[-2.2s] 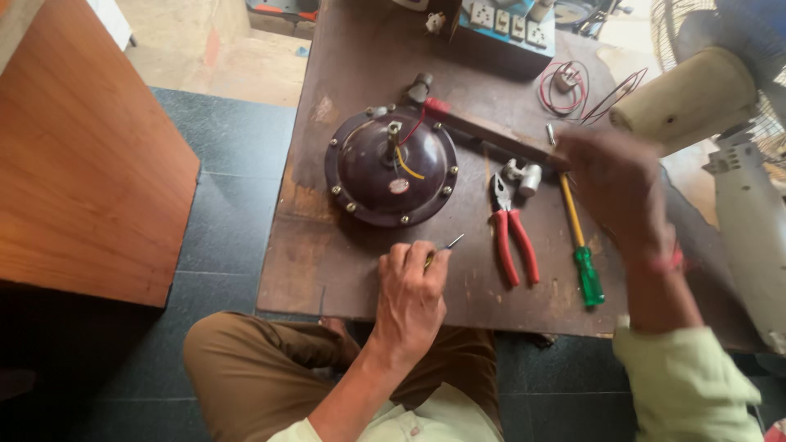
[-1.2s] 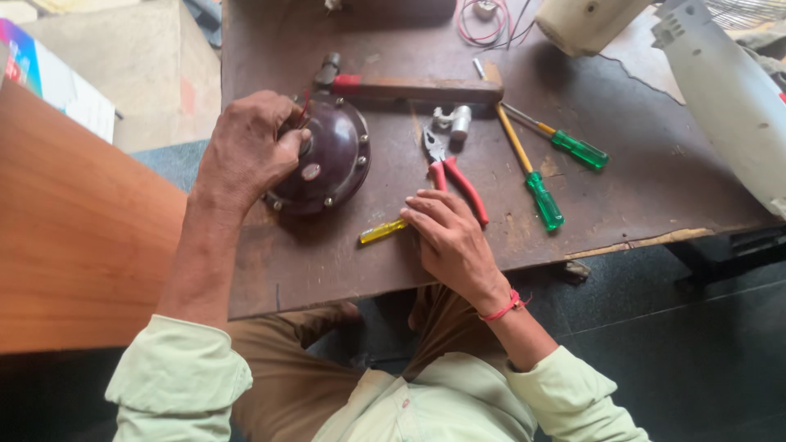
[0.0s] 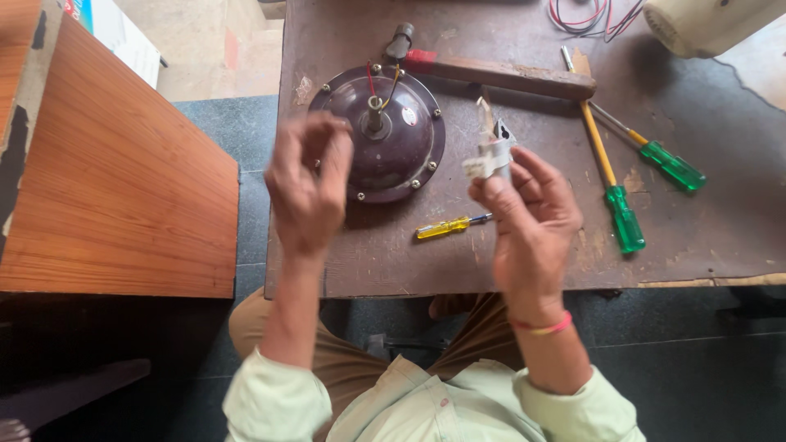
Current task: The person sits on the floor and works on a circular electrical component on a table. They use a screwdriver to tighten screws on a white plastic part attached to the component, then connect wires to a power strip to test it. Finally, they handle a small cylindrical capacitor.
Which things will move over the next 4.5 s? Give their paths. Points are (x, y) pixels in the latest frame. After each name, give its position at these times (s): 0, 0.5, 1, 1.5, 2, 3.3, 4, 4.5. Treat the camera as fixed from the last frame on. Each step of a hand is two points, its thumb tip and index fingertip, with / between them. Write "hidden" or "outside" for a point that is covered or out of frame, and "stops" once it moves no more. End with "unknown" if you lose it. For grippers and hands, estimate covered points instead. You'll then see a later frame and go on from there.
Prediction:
white cylindrical capacitor with plastic holder and wires: (494, 160) (418, 210) (403, 219) (411, 222) (411, 235) (273, 226) (294, 90) (299, 133)
left hand: (340, 132)/(338, 122) (387, 229)/(393, 221) (369, 241)/(386, 232) (410, 268)/(395, 246) (412, 278)/(392, 258) (274, 263)/(272, 252) (317, 116)/(305, 119) (318, 161)/(309, 155)
right hand: (495, 187)/(513, 151) (425, 232)/(438, 197) (419, 243)/(423, 210) (419, 250)/(411, 260) (418, 260)/(414, 263) (506, 199)/(496, 180) (375, 119)/(394, 115) (409, 95)/(405, 84)

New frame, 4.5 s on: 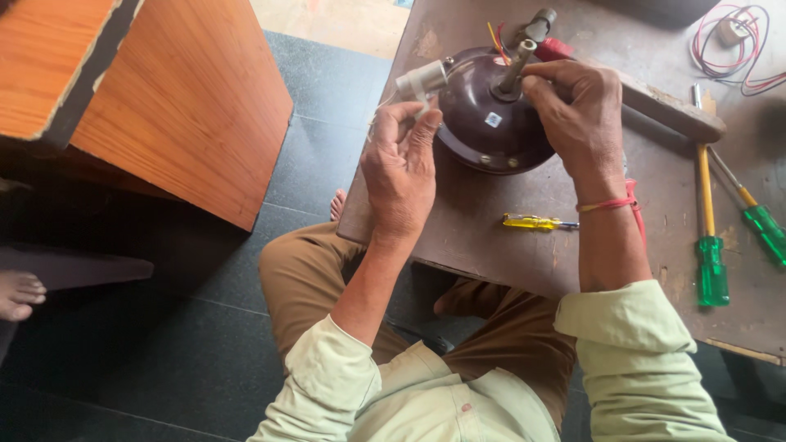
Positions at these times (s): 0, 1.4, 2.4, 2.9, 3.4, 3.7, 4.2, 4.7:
round dark maroon ceiling fan motor: (497, 110) (487, 102) (494, 107) (494, 107) (516, 114) (526, 118) (526, 125) (518, 122)
white cylindrical capacitor with plastic holder and wires: (421, 81) (530, 169) (503, 124) (531, 131) (524, 143) (528, 135) (515, 119) (504, 114)
left hand: (434, 115)/(421, 108) (509, 206)/(510, 193) (499, 144)/(485, 115) (484, 103)/(448, 57) (515, 99)/(495, 38) (521, 85)/(500, 37) (528, 43)/(528, 17) (525, 47)/(534, 13)
right hand: (532, 81)/(531, 68) (551, 80)/(543, 83) (518, 164)/(529, 125) (550, 151)/(525, 166) (552, 144)/(528, 166) (575, 120)/(562, 109) (549, 114)/(551, 89) (539, 104)/(537, 88)

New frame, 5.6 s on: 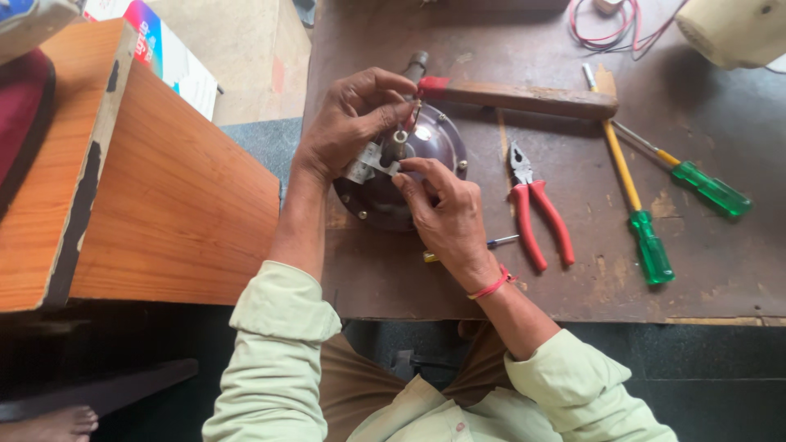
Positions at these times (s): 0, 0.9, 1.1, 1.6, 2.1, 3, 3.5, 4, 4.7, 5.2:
white cylindrical capacitor with plastic holder and wires: (366, 163) (394, 142) (387, 158) (400, 166) (386, 171) (374, 166) (398, 164) (407, 160) (376, 145) (383, 134)
left hand: (409, 109)/(414, 91) (447, 104)/(455, 91) (413, 99)/(423, 74) (398, 144)/(400, 107) (370, 164)/(372, 142) (396, 181)/(367, 134) (420, 184)/(392, 124) (430, 180)/(400, 120) (397, 179)/(395, 102) (388, 165)/(403, 118)
right hand: (399, 178)/(405, 163) (422, 161)/(425, 141) (421, 162)/(422, 141) (422, 169)/(429, 147) (421, 174)/(427, 153) (431, 161)/(427, 151) (433, 169)/(419, 149) (440, 158)/(421, 148) (423, 180)/(412, 151) (432, 152)/(435, 120)

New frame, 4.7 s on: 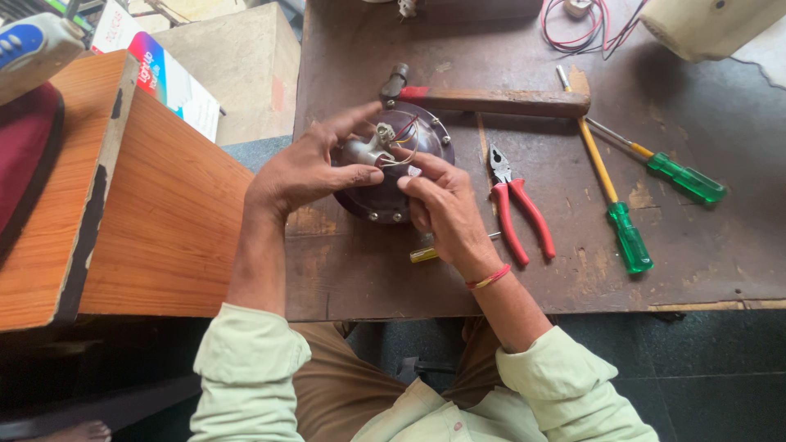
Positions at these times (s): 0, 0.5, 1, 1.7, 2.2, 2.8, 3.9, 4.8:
round dark maroon ceiling fan motor: (392, 163) (389, 159) (392, 159) (390, 157) (404, 156) (400, 152) (412, 155) (407, 157)
white cylindrical capacitor with plastic holder and wires: (362, 150) (367, 139) (371, 144) (372, 140) (402, 148) (418, 136) (407, 130) (396, 116)
left hand: (383, 180)/(379, 108) (374, 167)/(387, 123) (379, 169)/(387, 126) (386, 165)/(387, 120) (431, 163)/(403, 119) (422, 156)/(392, 107) (389, 131)/(383, 128) (384, 128)/(380, 106)
right hand: (408, 180)/(397, 153) (414, 152)/(417, 123) (416, 149)/(414, 130) (431, 126)/(424, 134) (448, 138)/(446, 127) (406, 107)/(417, 98) unknown

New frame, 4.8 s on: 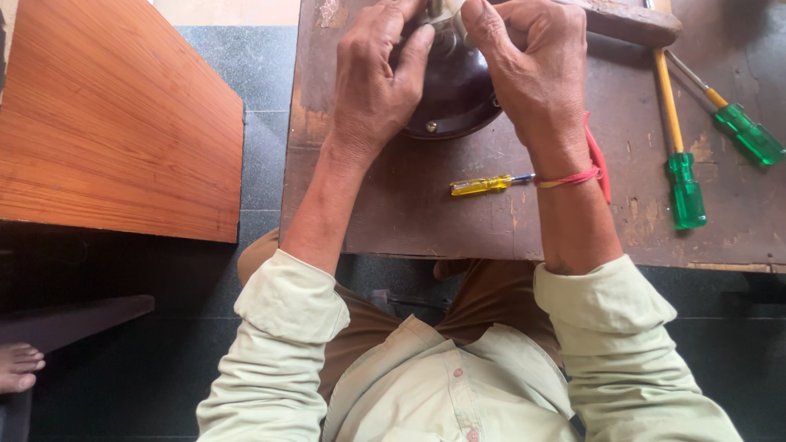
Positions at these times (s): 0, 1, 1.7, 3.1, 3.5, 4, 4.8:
white cylindrical capacitor with plastic holder and wires: (447, 15) (456, 10) (439, 31) (466, 15) (475, 23) (471, 11) (463, 16)
left hand: (425, 29)/outside (430, 33)/(416, 23) (411, 59)/(410, 38) (426, 49)/(427, 27) (429, 46)/(429, 28) (436, 54)/(433, 37) (430, 58)/(425, 39)
right hand: outside/(475, 28) (518, 124)/(510, 122) (519, 144)/(507, 135) (469, 63)/(477, 54) (460, 56)/(470, 47) (460, 53)/(471, 41) (452, 54)/(462, 45)

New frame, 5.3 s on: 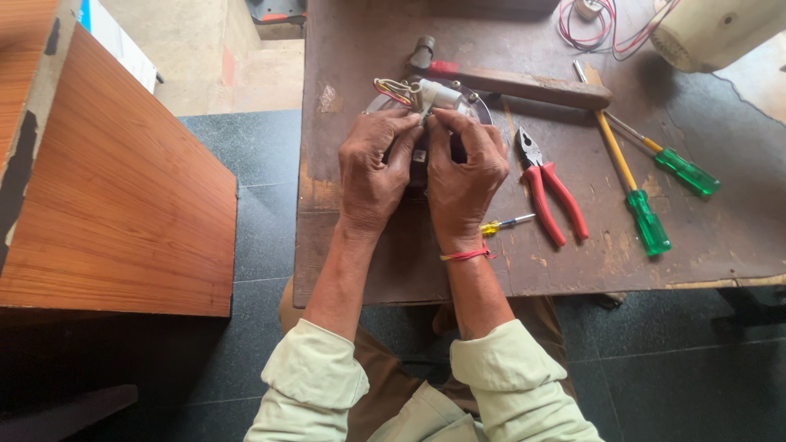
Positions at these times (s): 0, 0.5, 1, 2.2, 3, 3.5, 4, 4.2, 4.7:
left hand: (418, 131)/(417, 113) (419, 134)/(410, 113) (419, 137)/(410, 118) (420, 136)/(410, 103) (425, 136)/(413, 115) (421, 139)/(412, 114) (416, 136)/(404, 115) (418, 140)/(405, 121) (411, 139)/(400, 105)
right hand: (435, 121)/(440, 113) (435, 129)/(438, 120) (435, 133)/(437, 119) (437, 130)/(437, 117) (439, 130)/(438, 119) (435, 129)/(439, 125) (433, 132)/(434, 122) (432, 133)/(435, 122) (427, 133)/(432, 129)

